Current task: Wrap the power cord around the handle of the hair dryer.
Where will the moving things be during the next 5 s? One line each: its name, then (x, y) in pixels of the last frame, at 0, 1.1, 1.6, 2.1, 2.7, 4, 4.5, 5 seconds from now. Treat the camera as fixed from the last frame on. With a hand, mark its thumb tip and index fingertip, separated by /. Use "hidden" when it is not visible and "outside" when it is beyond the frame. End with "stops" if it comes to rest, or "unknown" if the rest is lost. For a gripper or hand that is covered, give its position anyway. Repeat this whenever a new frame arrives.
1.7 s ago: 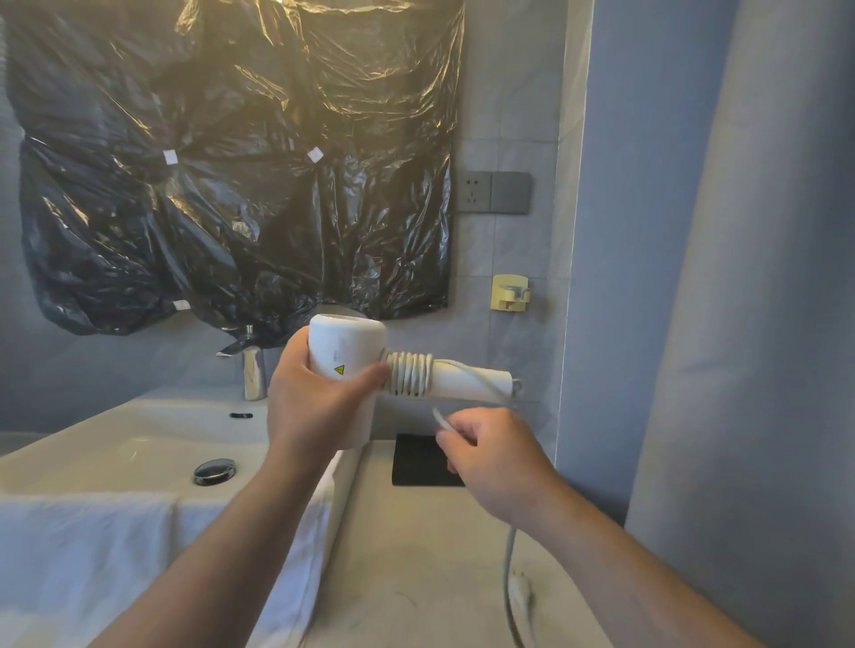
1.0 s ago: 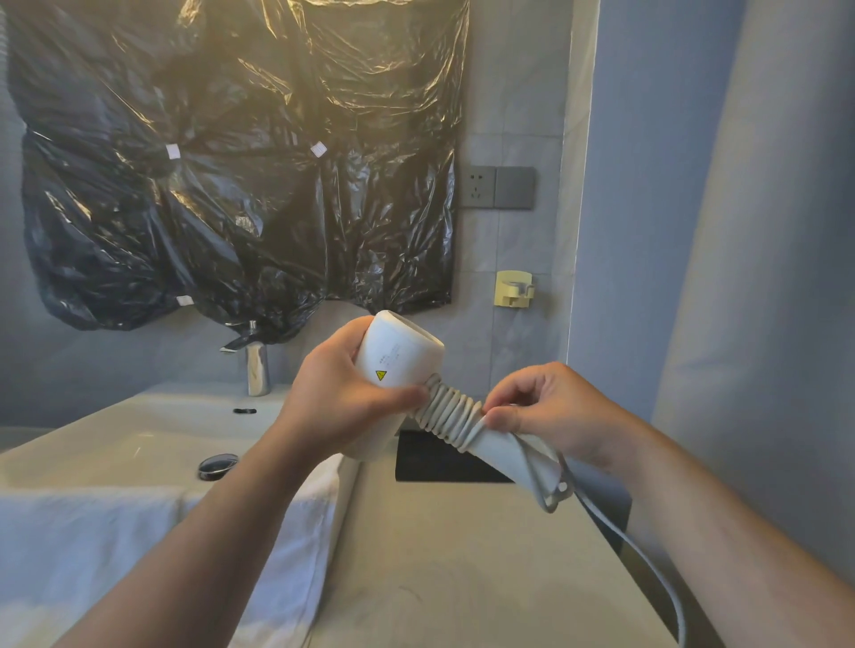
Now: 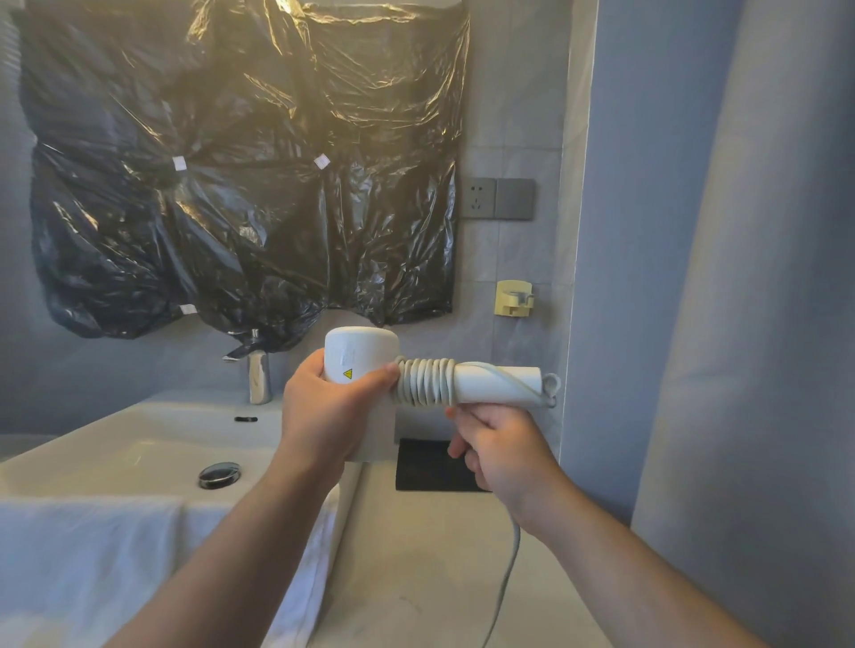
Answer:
white hair dryer with power cord: (407, 382) (425, 407) (412, 364) (401, 399) (409, 423) (411, 465) (443, 572) (450, 589)
left hand: (399, 366)/(369, 359) (415, 395)/(401, 352) (395, 357)/(383, 351) (394, 387)/(361, 364) (408, 410)/(375, 375) (400, 465)/(385, 467) (448, 551)/(427, 492) (442, 559)/(441, 523)
right hand: (456, 407)/(450, 437) (483, 399)/(490, 404) (436, 432)/(436, 449) (463, 426)/(474, 447) (462, 436)/(435, 407) (465, 423)/(452, 432) (441, 498)/(435, 506) (431, 519)/(431, 519)

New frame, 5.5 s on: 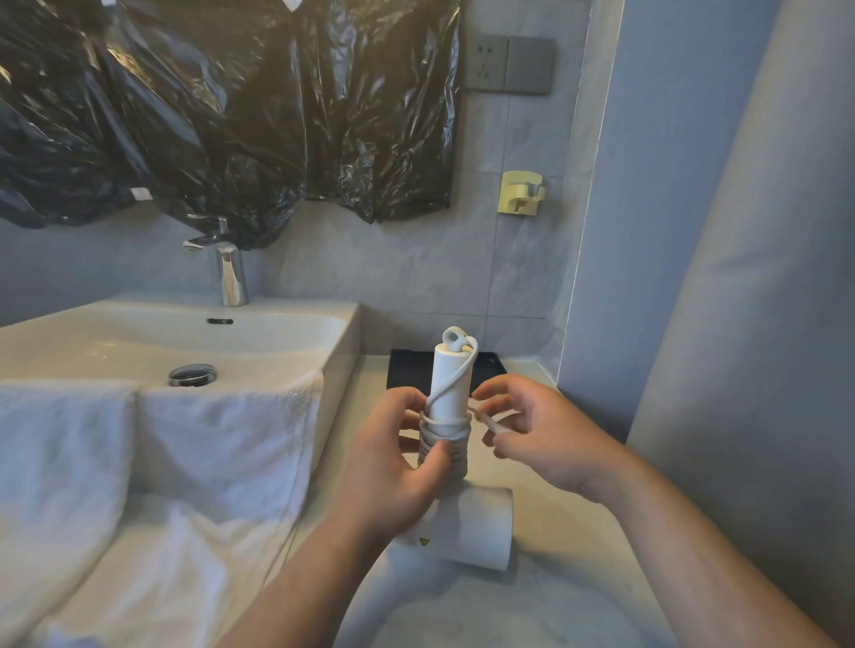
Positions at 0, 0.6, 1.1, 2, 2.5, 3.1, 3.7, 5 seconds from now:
left hand: (449, 439)/(440, 411) (432, 411)/(435, 404) (464, 425)/(479, 404) (446, 422)/(446, 418) (447, 415)/(466, 384) (448, 416)/(458, 389) (432, 411)/(428, 385) (438, 398)/(461, 387)
right hand: (491, 434)/(470, 401) (500, 396)/(477, 368) (476, 407)/(481, 379) (471, 407)/(497, 401) (489, 394)/(477, 365) (472, 417)/(469, 381) (463, 437)/(473, 390) (483, 446)/(476, 408)

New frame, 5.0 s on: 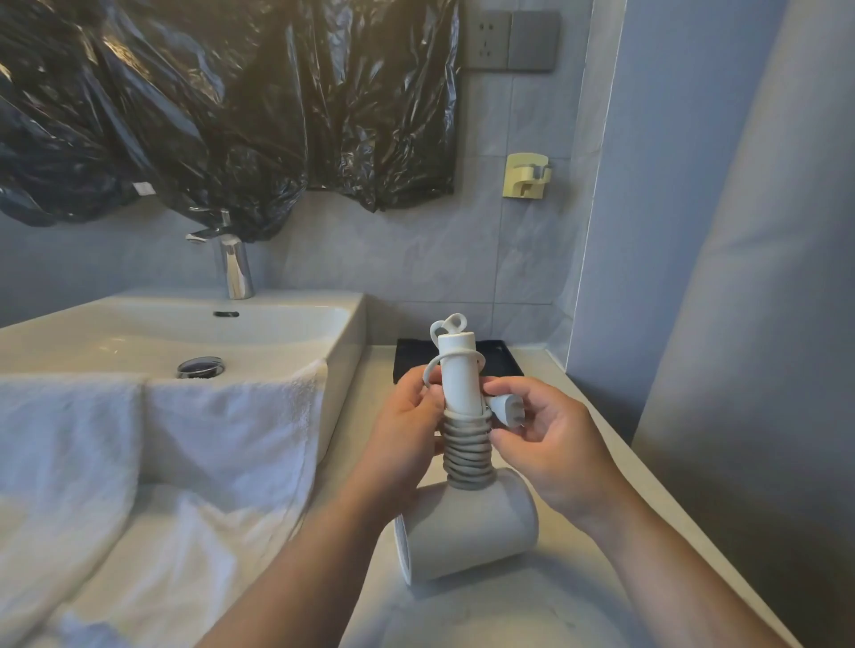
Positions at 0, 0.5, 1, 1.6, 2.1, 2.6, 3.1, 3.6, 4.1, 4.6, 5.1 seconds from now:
white hair dryer with power cord: (468, 468) (482, 474) (489, 489) (494, 499) (494, 495) (497, 490) (495, 488) (493, 491) stops
left hand: (443, 385)/(466, 373) (467, 420)/(466, 414) (478, 400)/(483, 399) (481, 411)/(467, 388) (489, 395)/(508, 370) (502, 396)/(509, 392) (500, 402)/(504, 384) (494, 398)/(499, 391) (491, 396)/(490, 399) (491, 401)/(485, 408) (497, 401)/(505, 382)
right hand: (489, 432)/(481, 394) (505, 410)/(510, 388) (504, 394)/(504, 368) (509, 407)/(516, 362) (520, 404)/(512, 360) (515, 404)/(512, 362) (500, 413)/(504, 387) (506, 412)/(506, 402) (518, 412)/(512, 384) (520, 413)/(518, 395) (531, 406)/(518, 399)

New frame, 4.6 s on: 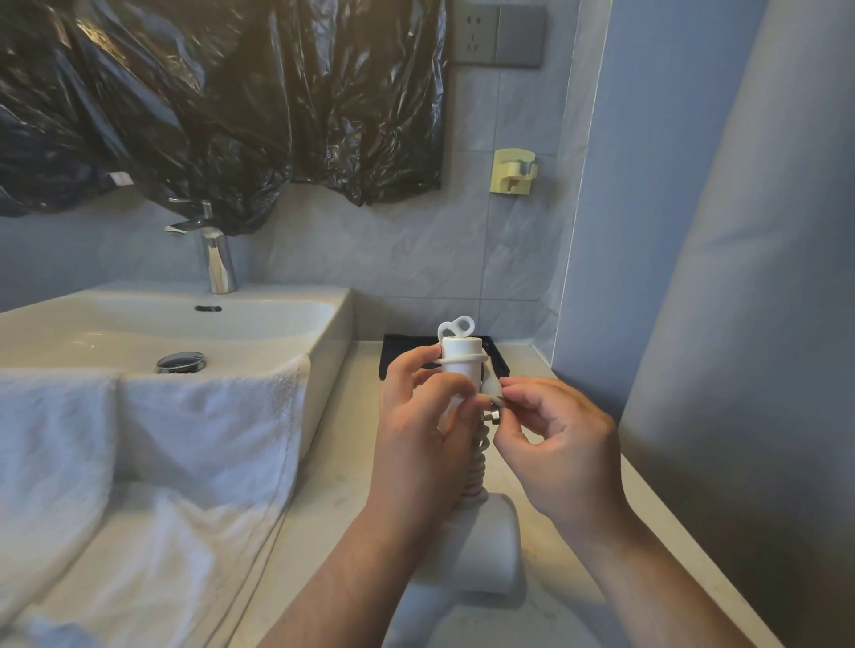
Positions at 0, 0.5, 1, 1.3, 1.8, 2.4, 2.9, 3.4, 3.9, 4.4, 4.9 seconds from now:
white hair dryer with power cord: (474, 484) (477, 489) (472, 487) (473, 486) (473, 487) (476, 493) (467, 488) (468, 501) (466, 504) (470, 507) (473, 499)
left hand: (472, 396)/(467, 403) (479, 395)/(487, 376) (468, 393)/(475, 368) (475, 394)/(461, 384) (470, 395)/(470, 385) (469, 395)/(482, 371) (472, 390)/(463, 340) (470, 403)/(476, 374) (484, 448)/(472, 387) (488, 458)/(479, 392) (479, 483)/(448, 482)
right hand: (501, 407)/(500, 389) (512, 401)/(500, 393) (505, 411)/(494, 391) (504, 411)/(497, 392) (496, 412)/(491, 398) (504, 416)/(491, 404) (485, 426)/(491, 400) (490, 474)/(495, 463) (493, 471)/(497, 471) (486, 505)/(498, 480) (475, 505)/(476, 508)

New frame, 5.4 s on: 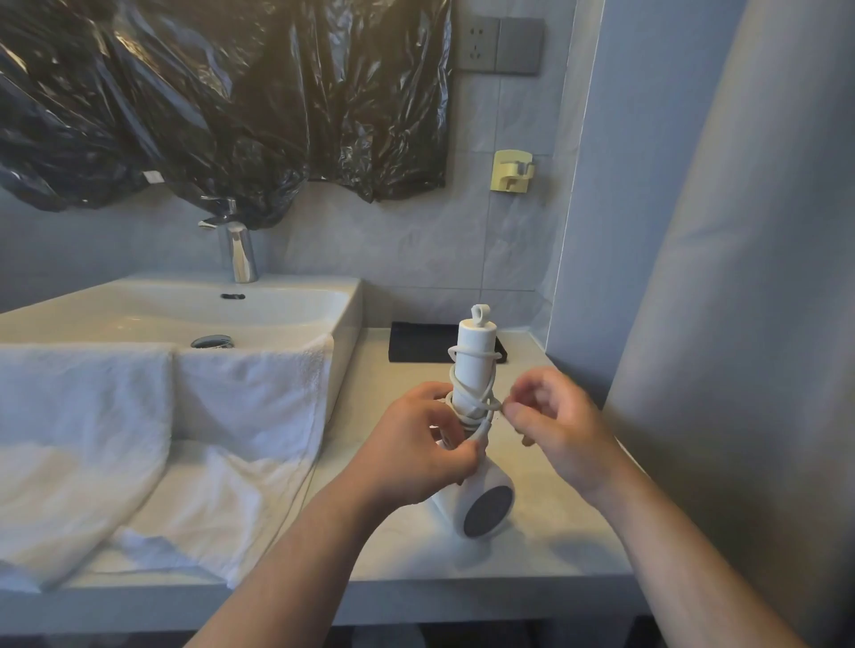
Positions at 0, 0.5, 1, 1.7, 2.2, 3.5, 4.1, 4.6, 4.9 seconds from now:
white hair dryer with power cord: (474, 441) (477, 439) (480, 442) (480, 441) (474, 442) (489, 446) stops
left hand: (483, 441)/(466, 457) (483, 438)/(493, 425) (473, 438)/(465, 441) (476, 435)/(457, 453) (464, 447)/(458, 472) (476, 440)/(454, 454) (473, 449)/(461, 450) (468, 441)/(465, 443) (469, 441)/(469, 447)
right hand: (502, 409)/(498, 390) (461, 396)/(471, 352) (460, 387)/(467, 357) (448, 395)/(452, 376) (459, 372)/(439, 374) (483, 420)/(461, 395) (500, 365)/(484, 351) (484, 406)/(475, 389) (480, 423)/(470, 397)

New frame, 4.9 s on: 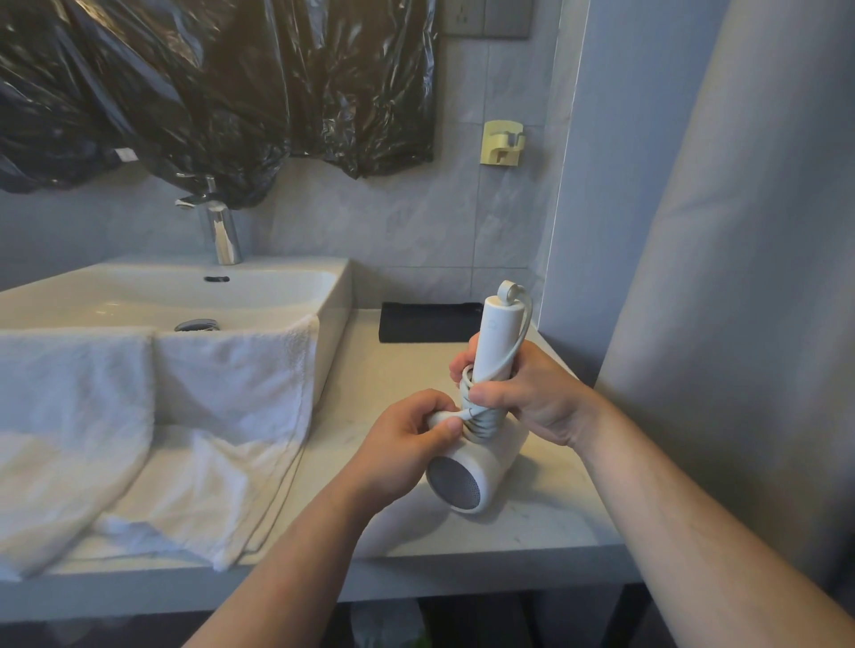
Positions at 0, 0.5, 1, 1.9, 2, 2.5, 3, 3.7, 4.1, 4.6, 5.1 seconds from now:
white hair dryer with power cord: (482, 424) (487, 426) (482, 424) (484, 423) (484, 425) (499, 427) (485, 399) (455, 334) (450, 264) (391, 89) (121, 55)
left hand: (458, 419)/(458, 424) (461, 421)/(455, 431) (451, 414)/(457, 421) (446, 410)/(460, 416) (447, 411)/(461, 417) (434, 422)/(449, 427) (459, 472)/(432, 415) (417, 380)/(416, 358) (417, 303)/(411, 306) (355, 111)/(358, 170) (47, 50)/(100, 140)
right hand: (468, 400)/(458, 374) (477, 416)/(463, 376) (458, 397)/(462, 372) (480, 392)/(469, 367) (482, 395)/(471, 367) (494, 340)/(474, 325) (512, 298)/(502, 314) (487, 278)/(483, 270) (469, 207)/(463, 215) (400, 1)/(383, 56) outside/(102, 35)

